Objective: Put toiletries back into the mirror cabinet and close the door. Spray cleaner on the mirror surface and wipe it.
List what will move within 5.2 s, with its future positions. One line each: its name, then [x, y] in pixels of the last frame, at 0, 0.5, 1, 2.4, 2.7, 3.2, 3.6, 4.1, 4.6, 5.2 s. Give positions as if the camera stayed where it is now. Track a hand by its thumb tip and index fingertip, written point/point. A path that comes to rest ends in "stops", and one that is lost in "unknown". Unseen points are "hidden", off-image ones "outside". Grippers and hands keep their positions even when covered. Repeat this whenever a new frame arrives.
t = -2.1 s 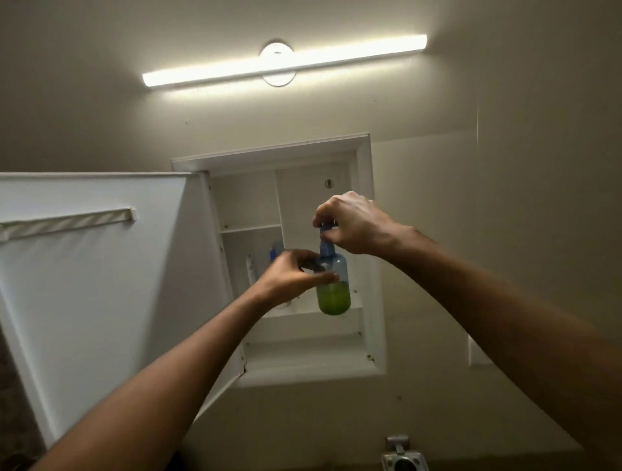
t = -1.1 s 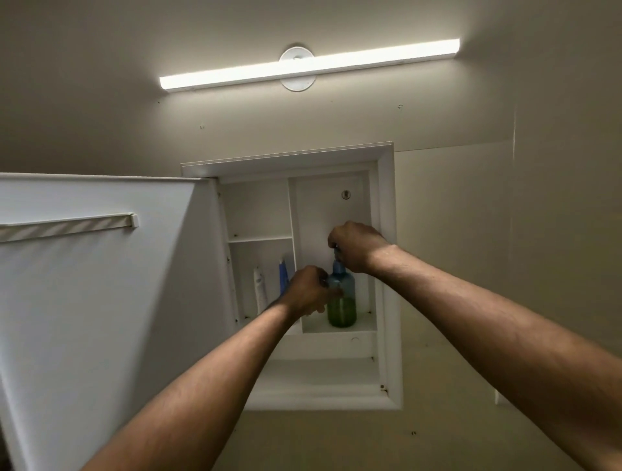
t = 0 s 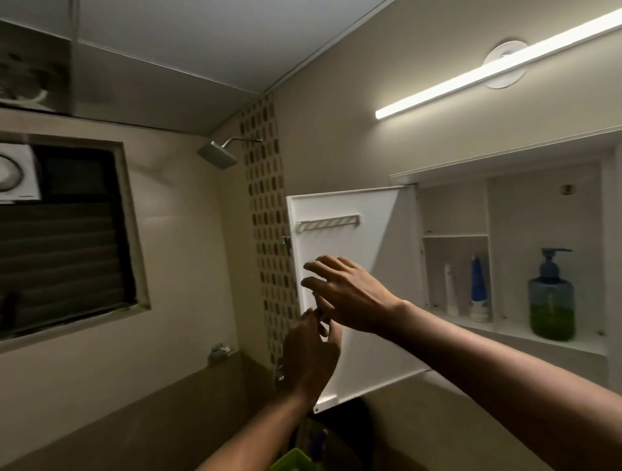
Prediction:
mirrored cabinet door: [364, 272] [387, 284] [408, 288] [519, 278] [518, 278] [505, 277] [503, 280] [396, 276] stops
left hand: [328, 318]/[331, 322] [301, 326]/[290, 319] [332, 322]/[331, 322] [615, 380]/[621, 328] outside [618, 382]/outside [602, 367]/[615, 312] [430, 383]/[416, 352] [314, 433]/[298, 397] outside/[260, 426]
right hand: [317, 296]/[306, 284] [320, 298]/[295, 275] [333, 300]/[324, 292] outside/[609, 254] outside/[610, 244] outside/[613, 248] [598, 297]/[594, 259] [423, 372]/[409, 351] [318, 419]/[305, 392] [310, 459]/[305, 433]

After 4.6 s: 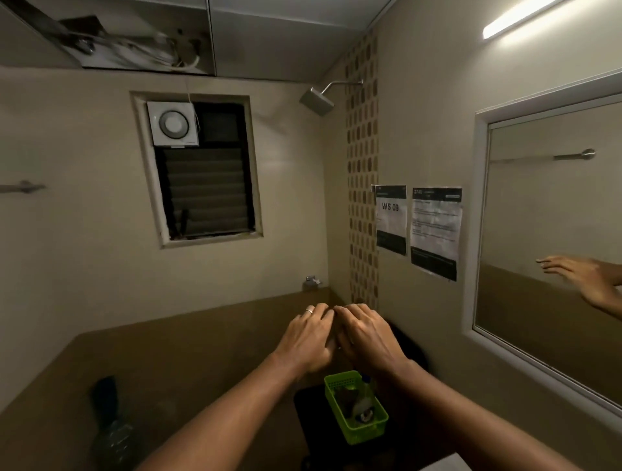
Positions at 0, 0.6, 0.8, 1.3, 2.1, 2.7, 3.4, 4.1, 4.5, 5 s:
clear spray bottle with blue trigger head: [364, 398] [364, 398] [364, 398] [364, 398] [359, 395] [362, 361] [389, 300] [435, 278] [446, 276] [488, 300]
left hand: [335, 337]/[332, 310] [312, 361]/[311, 329] [304, 358]/[306, 330] [312, 344]/[315, 325] [341, 354]/[353, 339] [349, 349]/[366, 345] [367, 284]/[393, 277] [399, 251]/[430, 244] [415, 252]/[440, 242] [445, 266]/[477, 259]
right hand: [337, 327]/[335, 306] [345, 367]/[347, 349] [341, 362]/[345, 349] [349, 354]/[358, 347] [356, 363]/[376, 354] [358, 319]/[365, 316] [381, 244]/[393, 240] [435, 195]/[441, 213] [450, 193]/[444, 212] [494, 202]/[490, 224]

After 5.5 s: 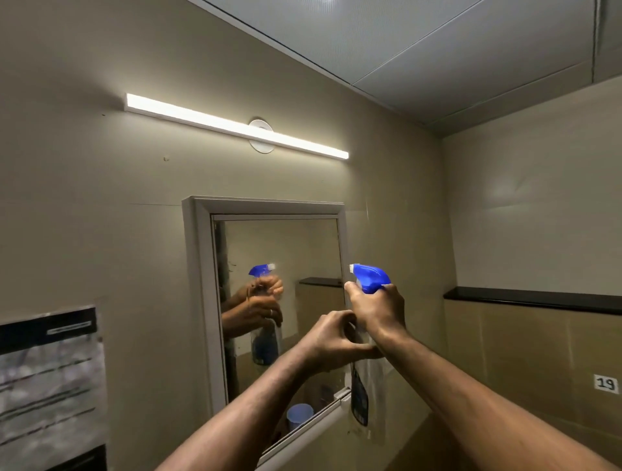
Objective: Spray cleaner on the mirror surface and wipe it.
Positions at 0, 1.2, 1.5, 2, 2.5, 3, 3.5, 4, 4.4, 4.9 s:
clear spray bottle with blue trigger head: [367, 357] [324, 468] [337, 454] [378, 449] [378, 459] outside outside outside outside outside
left hand: [385, 346]/[374, 330] [335, 459]/[339, 411] [348, 451]/[346, 427] [231, 359]/[240, 338] [207, 317]/[195, 282] [207, 316]/[195, 282] [209, 315]/[195, 284] [208, 316]/[194, 285] [209, 316]/[194, 285] [202, 335]/[186, 290]
right hand: [352, 283]/[359, 302] [292, 375]/[302, 385] [319, 361]/[323, 376] [352, 355]/[359, 379] [342, 375]/[348, 389] [285, 439]/[288, 446] [304, 452]/[307, 461] [358, 427]/[359, 441] [339, 440]/[340, 451] [257, 460]/[257, 470]

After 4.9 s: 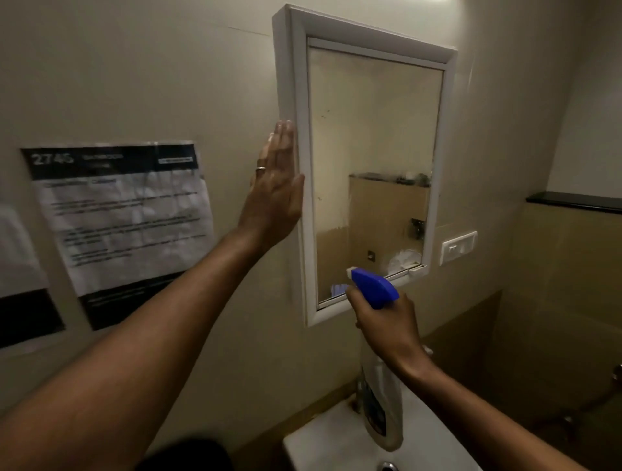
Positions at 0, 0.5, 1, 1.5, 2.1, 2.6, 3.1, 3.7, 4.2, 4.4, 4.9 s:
clear spray bottle with blue trigger head: [379, 369] outside outside outside outside outside outside outside stops
left hand: [297, 179]/[282, 129] [175, 327]/[163, 264] outside outside outside outside outside outside outside outside outside
right hand: [348, 290]/[348, 297] [225, 385]/[231, 408] outside outside outside outside outside outside outside outside outside

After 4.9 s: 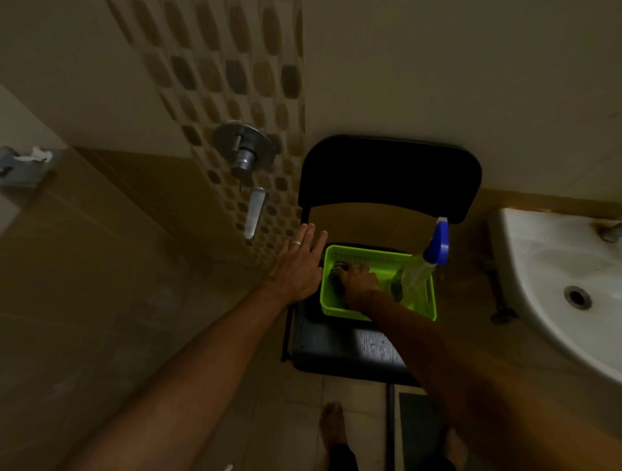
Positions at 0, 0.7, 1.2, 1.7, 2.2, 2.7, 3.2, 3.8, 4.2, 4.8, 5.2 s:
checkered cloth: [339, 279] [345, 261] [393, 206] outside outside hidden hidden hidden hidden hidden hidden
left hand: [323, 265]/[322, 227] [339, 239]/[331, 218] [374, 171]/[377, 177] outside/[620, 44] unknown
right hand: [345, 287]/[342, 270] [371, 251]/[356, 247] [412, 188]/[390, 186] outside unknown

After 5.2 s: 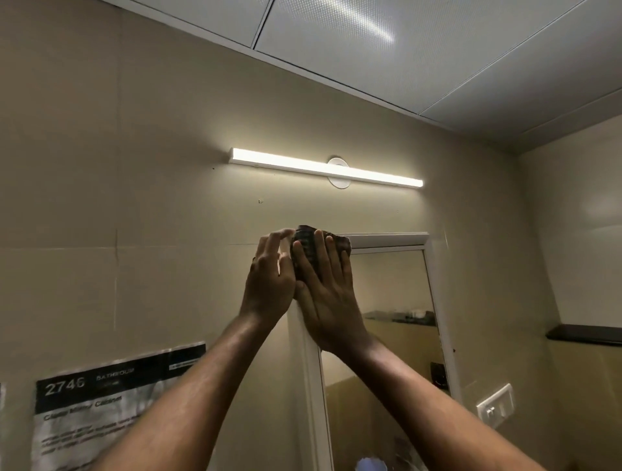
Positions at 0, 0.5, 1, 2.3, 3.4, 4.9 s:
checkered cloth: [313, 251] [374, 253] [419, 263] [342, 343] [425, 340] [419, 349]
right hand: [301, 280]/[304, 245] [364, 273]/[369, 242] [412, 271]/[417, 248] [330, 378]/[326, 339] [418, 355]/[421, 328] [410, 369]/[413, 339]

